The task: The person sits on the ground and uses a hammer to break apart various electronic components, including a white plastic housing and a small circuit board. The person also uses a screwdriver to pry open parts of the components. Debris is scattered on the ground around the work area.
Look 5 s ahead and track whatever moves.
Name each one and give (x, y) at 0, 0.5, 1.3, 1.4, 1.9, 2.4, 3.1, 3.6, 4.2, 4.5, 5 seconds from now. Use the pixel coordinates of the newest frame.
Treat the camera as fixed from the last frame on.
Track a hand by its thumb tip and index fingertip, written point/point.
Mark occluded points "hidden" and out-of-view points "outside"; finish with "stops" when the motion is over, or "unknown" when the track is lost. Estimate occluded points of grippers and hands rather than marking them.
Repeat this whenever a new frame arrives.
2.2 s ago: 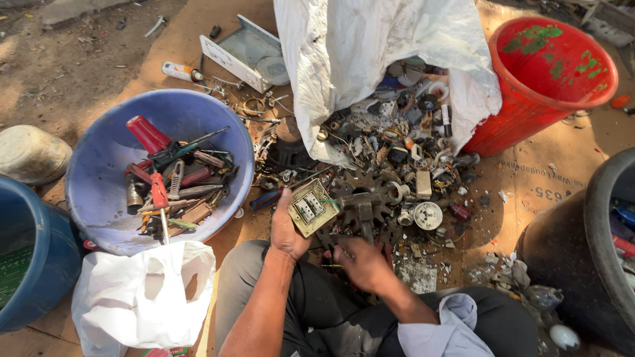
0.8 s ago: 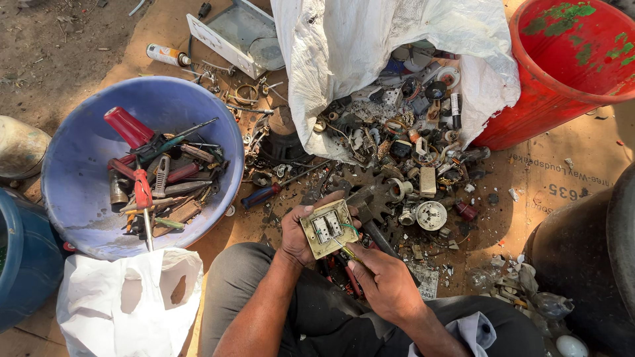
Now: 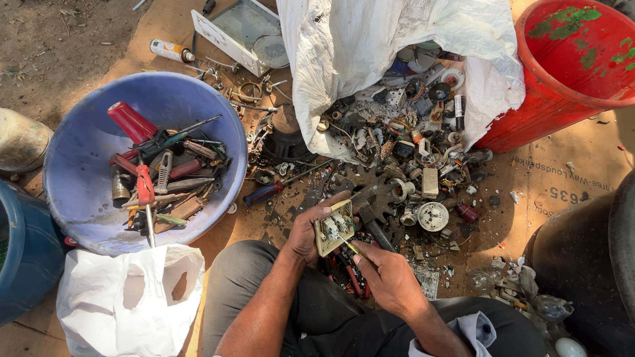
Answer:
metal hammer: (377, 233) (377, 233) (377, 233) (377, 233) (375, 229) (404, 221) (427, 215) (415, 224) (417, 209) (412, 201) (390, 209)
yellow-handled screwdriver: (352, 248) (351, 247) (341, 265) (350, 274) stops
cream plastic socket housing: (334, 228) (334, 227) (311, 212) (312, 213) (316, 182) (354, 194) (369, 195) (367, 196) (372, 195) (369, 192) (366, 193)
white socket module: (339, 225) (339, 225) (316, 207) (316, 208) (315, 180) (357, 194) (370, 196) stops
white socket module: (329, 230) (328, 229) (306, 217) (307, 218) (308, 184) (349, 196) (361, 197) stops
left hand: (327, 210)/(348, 193) (327, 209)/(348, 194) (272, 188)/(316, 180) (275, 189)/(316, 182) (304, 171)/(308, 172) (350, 189)/(329, 164) (357, 223)/(349, 177) (357, 223)/(350, 176) (362, 224)/(353, 176) stops
right hand: (356, 257)/(354, 241) (356, 257)/(354, 242) (350, 259)/(351, 246) (354, 250)/(357, 237) (368, 237)/(371, 241) (386, 234)/(389, 236) (397, 227)/(398, 226) (388, 226)/(397, 213) (397, 224)/(406, 224) (403, 219)/(403, 220) (384, 226)/(387, 228)

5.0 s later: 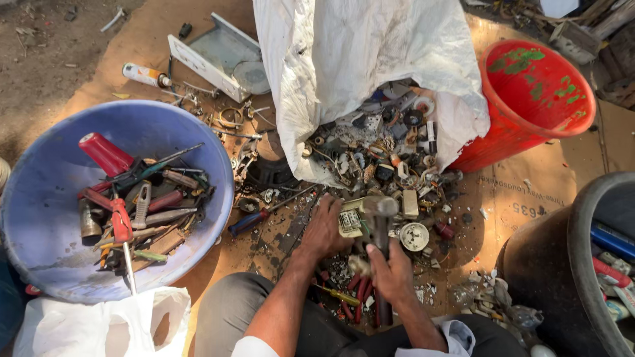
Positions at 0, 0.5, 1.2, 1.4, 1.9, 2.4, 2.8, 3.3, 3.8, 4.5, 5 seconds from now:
metal hammer: (381, 236) (392, 239) (388, 258) (386, 265) (376, 286) (376, 286) (376, 286) (376, 286) (366, 278) (380, 247) (432, 293)
cream plastic socket housing: (352, 218) (348, 216) (294, 220) stops
white socket module: (352, 219) (348, 219) (354, 224) (358, 213) (376, 248) (359, 246) (357, 242) (341, 229) (333, 224) stops
white socket module: (345, 221) (342, 221) (349, 228) (348, 218) (360, 247) (349, 242) (350, 239) (348, 248) (323, 242) hidden hidden
left hand: (351, 247)/(339, 202) (351, 241)/(332, 200) (351, 240)/(346, 207) (352, 235)/(346, 210) (360, 262)/(366, 235) (360, 261)/(346, 222) (359, 258)/(349, 221) (345, 236)/(342, 238) (324, 234)/(315, 232) (315, 225)/(306, 224) (316, 227)/(306, 224)
right hand: (372, 251)/(375, 253) (381, 245)/(380, 252) (370, 256)/(372, 258) (363, 263)/(366, 277) (369, 257)/(373, 235) (356, 261)/(359, 232) (358, 258)/(360, 228) (347, 254)/(352, 238) (361, 263)/(376, 260) (368, 261)/(373, 252) (381, 274)/(375, 266)

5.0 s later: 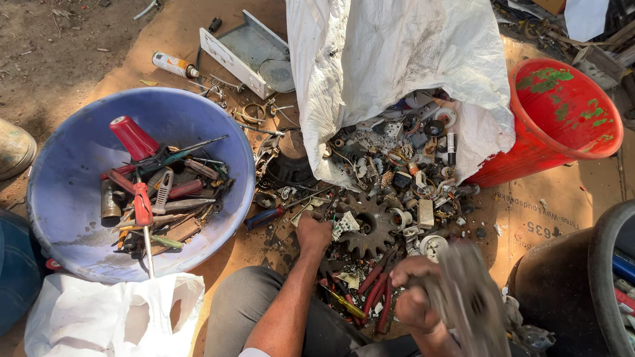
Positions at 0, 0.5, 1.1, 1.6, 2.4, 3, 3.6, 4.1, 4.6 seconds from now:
metal hammer: (458, 296) (408, 239) (377, 263) (387, 265) stops
white socket module: (345, 225) (342, 228) (358, 230) (365, 241) (376, 239) (369, 243) (377, 247) (368, 248) (375, 241)
left hand: (330, 226)/(320, 222) (329, 224)/(319, 223) (340, 229)/(342, 215) (350, 235)/(355, 220) (372, 239)/(372, 241) (368, 258)/(366, 241) (364, 257)/(363, 232) (363, 240)/(366, 244) (373, 245)/(368, 234)
right hand: (399, 275)/(392, 267) (396, 256)/(391, 267) (363, 269)/(366, 273) (376, 254)/(378, 246) (395, 244)/(387, 239) (393, 242)/(390, 241) (369, 254)/(383, 245) (369, 253)/(365, 245) (376, 246)/(377, 241)

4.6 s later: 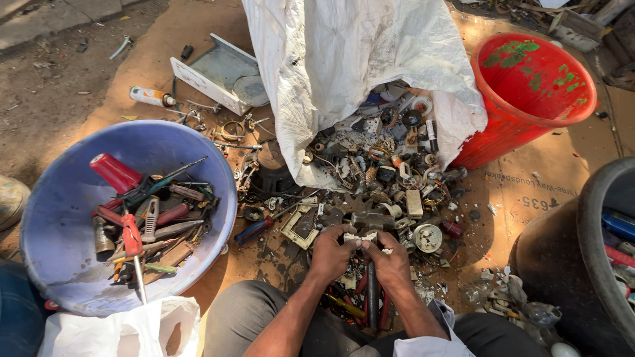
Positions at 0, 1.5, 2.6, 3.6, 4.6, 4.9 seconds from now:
white socket module: (361, 238) (380, 246) (359, 315) (349, 325) (351, 319) (352, 317)
left hand: (360, 242)/(354, 232) (345, 259)/(337, 250) (343, 293)/(352, 294) (334, 281)/(362, 302) (333, 282)/(365, 313) (332, 280)/(365, 299)
right hand: (363, 242)/(364, 237) (389, 243)/(380, 233) (368, 317)/(364, 292) (362, 323)/(360, 320) (370, 316)/(368, 329) (369, 314)/(370, 324)

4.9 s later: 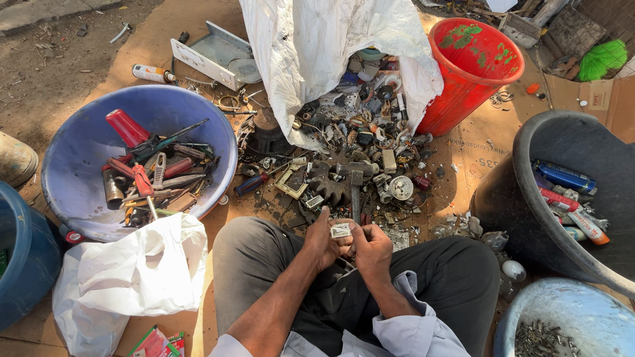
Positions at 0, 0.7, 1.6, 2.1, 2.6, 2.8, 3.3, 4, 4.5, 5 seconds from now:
metal hammer: (355, 192) (356, 203) (358, 174) (370, 170) (358, 173) (371, 175) (349, 186) (358, 185) (362, 185) (363, 196)
white socket module: (340, 230) (318, 184) (327, 180) (326, 181) (332, 176) (332, 176) (322, 178) (323, 176) hidden hidden
left hand: (323, 208)/(350, 223) (314, 188)/(311, 181) (321, 189)/(319, 181) (317, 185)/(316, 180) (313, 183)/(311, 180) (318, 179)/(312, 175) (315, 183)/(313, 185) (284, 181)/(292, 186) (290, 177)/(285, 180) (302, 180)/(300, 173)
right hand: (354, 225)/(354, 237) (360, 197)/(369, 192) (351, 196)/(357, 189) (358, 189)/(365, 179) (357, 189)/(364, 184) (364, 193)/(364, 196) (346, 202)/(351, 206) (354, 196)/(357, 192) (356, 198)/(358, 205) (357, 201)/(356, 210)

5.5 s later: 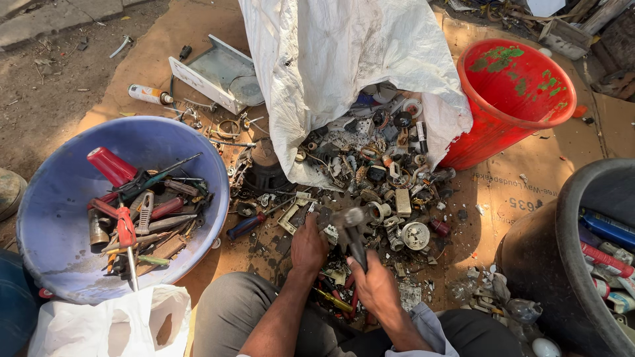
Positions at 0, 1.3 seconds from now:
left hand: (320, 234)/(315, 215) (332, 242)/(313, 223)

